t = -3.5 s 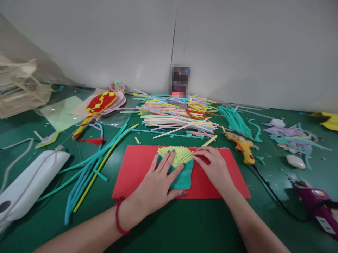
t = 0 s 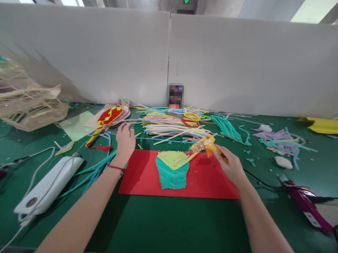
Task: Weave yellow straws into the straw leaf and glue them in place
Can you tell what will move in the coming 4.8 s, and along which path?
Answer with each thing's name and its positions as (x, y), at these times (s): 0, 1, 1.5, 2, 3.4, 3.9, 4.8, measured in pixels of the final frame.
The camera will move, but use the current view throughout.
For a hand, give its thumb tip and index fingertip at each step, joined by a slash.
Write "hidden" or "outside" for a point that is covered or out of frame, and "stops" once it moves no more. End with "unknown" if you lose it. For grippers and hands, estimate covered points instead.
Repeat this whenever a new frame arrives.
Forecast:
yellow hot glue gun: (208, 143) (214, 145) (214, 146) (214, 145) (207, 145) (204, 149) (196, 154)
bent pale yellow straw: (187, 160) (187, 160) (187, 160) (188, 161) (186, 157) (186, 157) (184, 152)
left hand: (132, 129)/(135, 124) (156, 149)/(157, 153) (160, 153)/(160, 153) (162, 155)/(160, 154) (170, 165)/(169, 166) (169, 162)/(168, 165) (166, 157)/(166, 160)
right hand: (215, 152)/(211, 146) (211, 150)/(215, 154) (210, 149)/(214, 155) (210, 149)/(215, 154) (203, 154)/(210, 157) (199, 163)/(208, 155) (198, 166)/(201, 156)

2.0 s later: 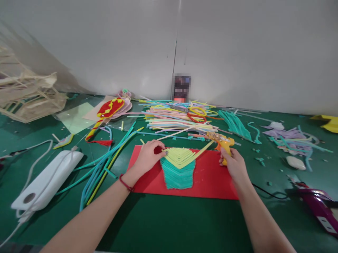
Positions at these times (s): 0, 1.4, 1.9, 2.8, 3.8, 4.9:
yellow hot glue gun: (224, 142) (219, 143) (213, 147) (204, 151) (207, 150) (216, 148)
bent pale yellow straw: (194, 158) (192, 154) (191, 153) stops
left hand: (166, 152)/(164, 150) (175, 163)/(174, 163) (174, 159)/(173, 162) (171, 153)/(171, 156) stops
right hand: (219, 146)/(223, 152) (212, 152)/(218, 155) (206, 161)/(215, 152) (204, 164)/(208, 153) (209, 163)/(210, 152) (216, 160)/(218, 151)

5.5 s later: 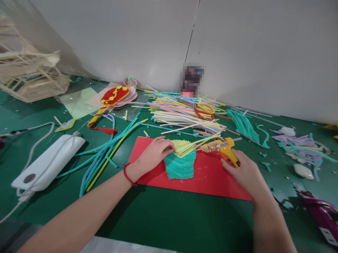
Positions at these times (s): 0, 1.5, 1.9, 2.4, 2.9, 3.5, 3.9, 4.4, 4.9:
yellow hot glue gun: (224, 146) (193, 146) (188, 146) (188, 145) (188, 146) (192, 149) (196, 153) (201, 157) (205, 161)
bent pale yellow straw: (195, 148) (181, 137) stops
left hand: (174, 149)/(174, 152) (162, 138)/(163, 140) stops
right hand: (223, 159)/(224, 152) (194, 156)/(200, 148) (190, 155)/(196, 147) (190, 156)/(195, 146) (191, 156)/(195, 147) (194, 160)/(200, 150) (198, 164)/(204, 155) (200, 168)/(208, 159) (203, 174)/(212, 164)

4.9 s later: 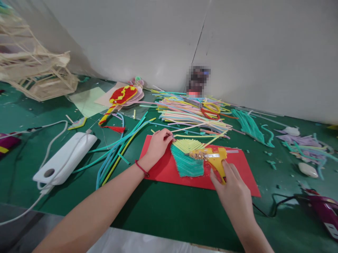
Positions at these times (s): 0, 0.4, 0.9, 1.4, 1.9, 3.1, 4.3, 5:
yellow hot glue gun: (217, 157) (221, 160) (225, 162) (247, 157) (263, 161) stops
bent pale yellow straw: (190, 136) (190, 137) (190, 136) (190, 137) (190, 136) (194, 137) (204, 153) (205, 151)
left hand: (172, 137)/(172, 138) (172, 137)/(172, 138) (172, 137)/(172, 138) (172, 136)/(172, 138) (172, 136)/(172, 138) (174, 136)/(174, 137) (205, 201)/(212, 187) (193, 178)/(189, 160)
right hand: (213, 170)/(220, 161) (216, 173)/(224, 164) (220, 176)/(228, 166) (235, 167)/(243, 168) (254, 160)/(266, 164) (210, 152)/(207, 161) (218, 143)/(214, 149) (218, 143)/(215, 150)

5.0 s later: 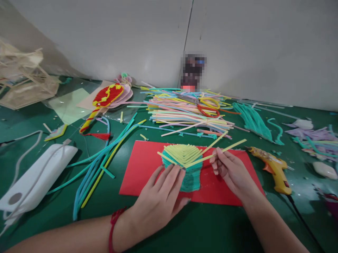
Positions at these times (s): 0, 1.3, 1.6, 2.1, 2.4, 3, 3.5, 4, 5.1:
left hand: (187, 196)/(183, 171) (184, 191)/(174, 160) (183, 189)/(170, 158) (181, 184)/(174, 157) (182, 184)/(175, 157) (185, 188)/(174, 161) (184, 188)/(175, 160) (184, 188)/(177, 162) (184, 188)/(186, 169)
right hand: (216, 149)/(214, 157) (218, 151)/(217, 158) (217, 151)/(216, 158) (217, 152)/(216, 158) (217, 152)/(215, 158) (217, 151)/(215, 157) (216, 151)/(215, 157) (216, 151)/(215, 158) (208, 149)/(211, 153)

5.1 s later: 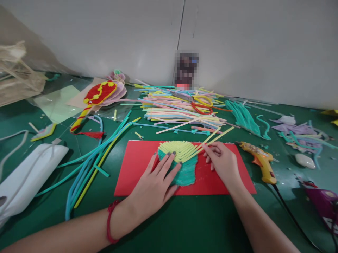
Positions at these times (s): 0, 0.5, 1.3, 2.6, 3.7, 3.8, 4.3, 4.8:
right hand: (202, 145)/(205, 149) (200, 147)/(199, 150) (201, 147)/(197, 147) (195, 152)/(193, 139) (203, 146)/(196, 138) (203, 146)/(196, 138) (197, 148)/(194, 139) (194, 152)/(194, 138)

